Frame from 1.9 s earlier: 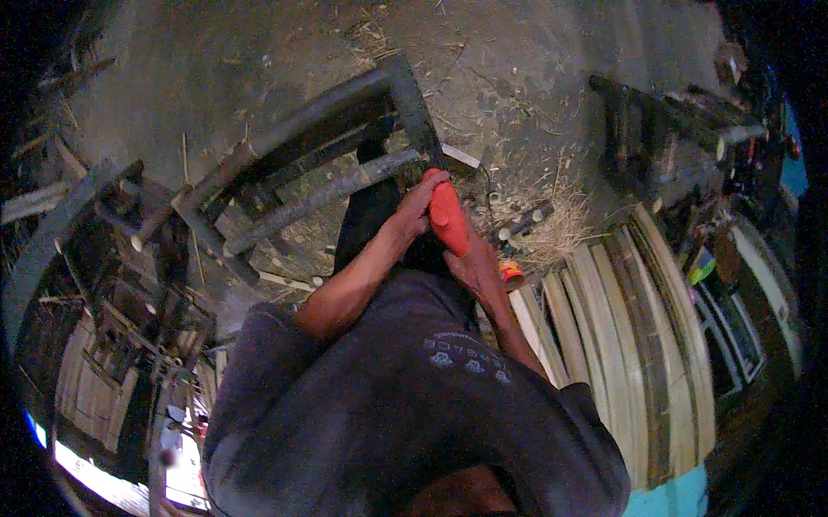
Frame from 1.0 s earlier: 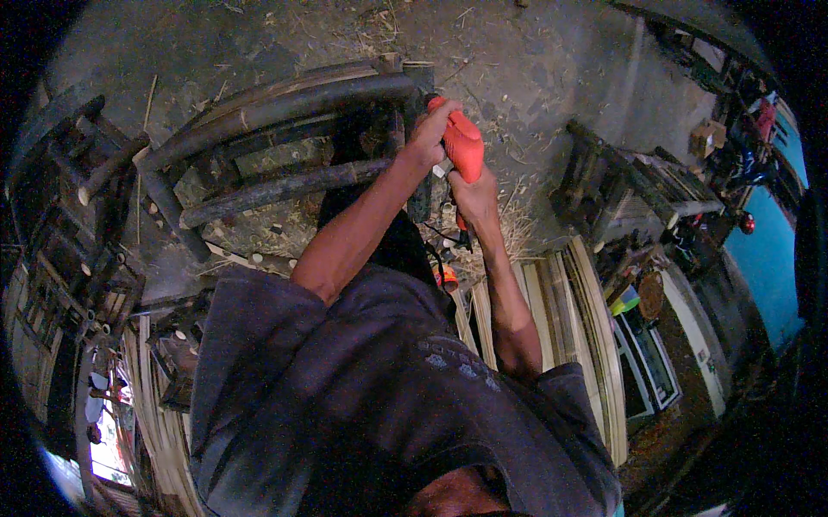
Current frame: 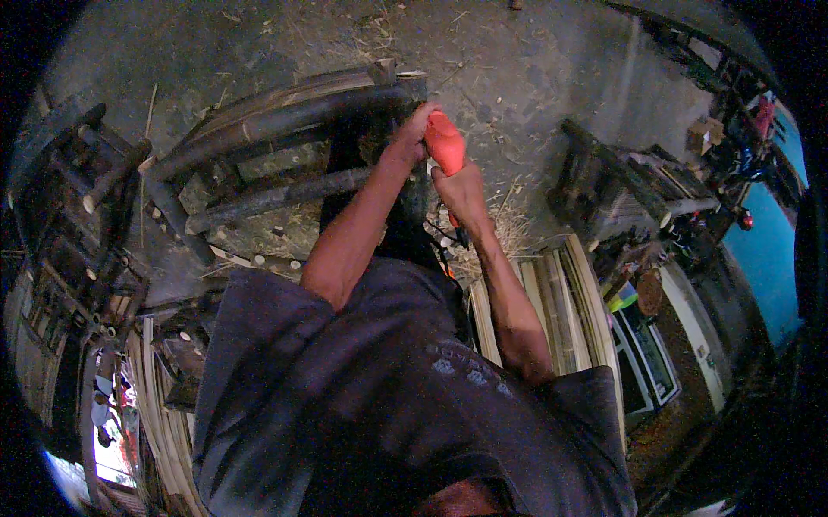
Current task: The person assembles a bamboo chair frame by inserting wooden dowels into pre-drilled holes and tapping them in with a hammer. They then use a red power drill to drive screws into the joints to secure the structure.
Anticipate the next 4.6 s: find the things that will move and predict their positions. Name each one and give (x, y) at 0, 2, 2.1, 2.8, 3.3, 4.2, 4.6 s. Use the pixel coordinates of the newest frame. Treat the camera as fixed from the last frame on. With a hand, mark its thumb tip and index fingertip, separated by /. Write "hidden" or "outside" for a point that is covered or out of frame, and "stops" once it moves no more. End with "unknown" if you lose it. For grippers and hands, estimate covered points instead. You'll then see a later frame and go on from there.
red power drill: (444, 141) (392, 266) (390, 269) (259, 284) (220, 306) (197, 278) (209, 293)
left hand: (440, 104)/(438, 113) (374, 239)/(378, 218) (374, 247)/(375, 222) (234, 276)/(250, 252) (224, 310)/(205, 288) (194, 281)/(183, 251) (190, 275)/(205, 261)
right hand: (439, 168)/(447, 166) (387, 307)/(372, 285) (382, 308)/(367, 287) (288, 304)/(255, 290) (240, 318)/(211, 304) (217, 303)/(194, 275) (224, 320)/(210, 292)

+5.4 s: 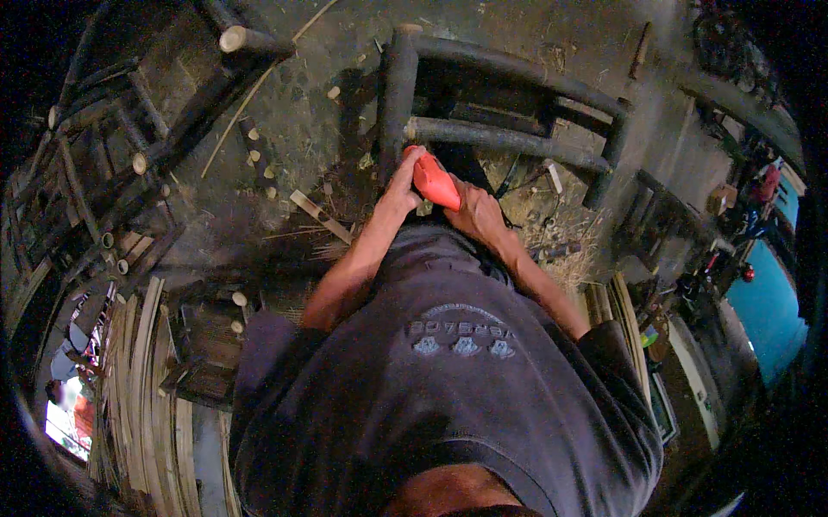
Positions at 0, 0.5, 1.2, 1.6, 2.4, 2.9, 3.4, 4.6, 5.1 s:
red power drill: (433, 180) (431, 173) (421, 176) (420, 172) (412, 159) (465, 170) (497, 200) hidden hidden
left hand: (421, 148)/(426, 153) (420, 142)/(424, 148) (410, 140)/(416, 147) (408, 137)/(414, 143) (401, 128)/(408, 133) (411, 154)/(416, 156) (339, 258)/(338, 263) outside (173, 513)/outside
right hand: (451, 209)/(452, 176) (447, 201)/(449, 171) (440, 197)/(440, 172) (440, 193)/(440, 173) (431, 180)/(430, 159) (479, 205)/(485, 188) (498, 227)/(502, 224) unknown

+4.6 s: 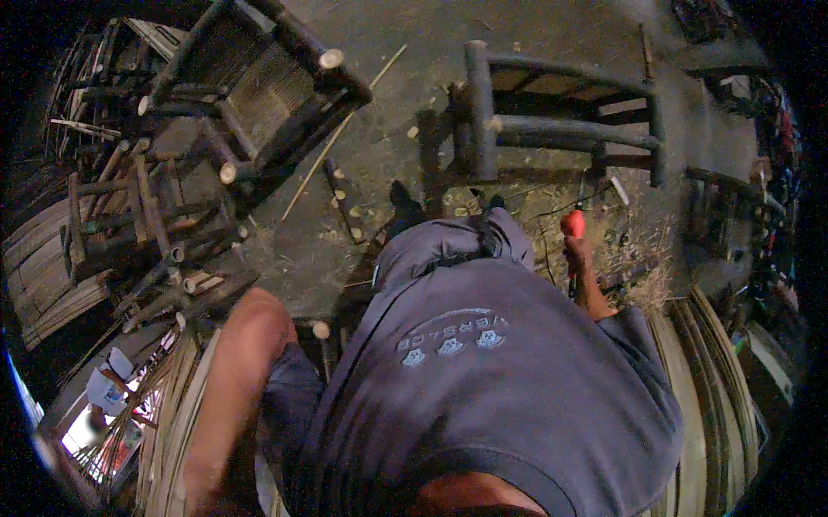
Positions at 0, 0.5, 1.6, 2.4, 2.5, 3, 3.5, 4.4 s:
red power drill: hidden hidden hidden (514, 229) (511, 231) (436, 265) (421, 173) (431, 165)

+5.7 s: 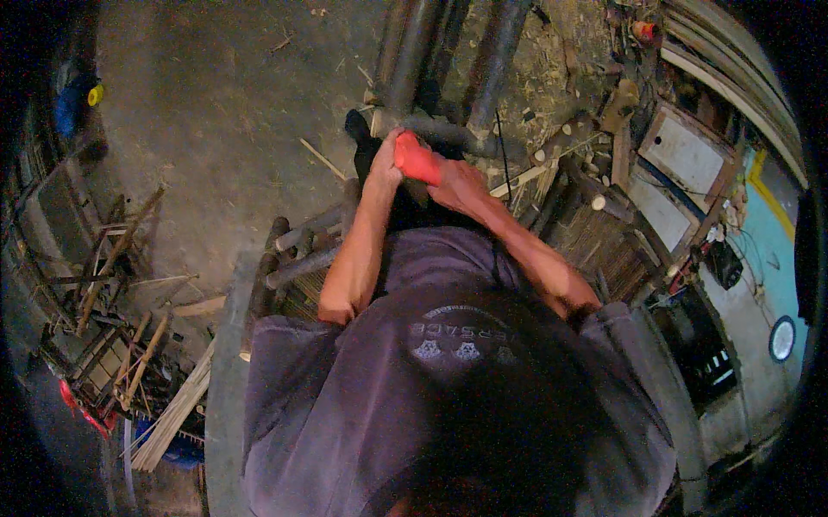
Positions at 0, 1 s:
red power drill: (417, 158) (419, 209)
left hand: (400, 124)/(410, 128) (401, 161)/(421, 167)
right hand: (433, 184)/(434, 164) (447, 254)/(446, 205)

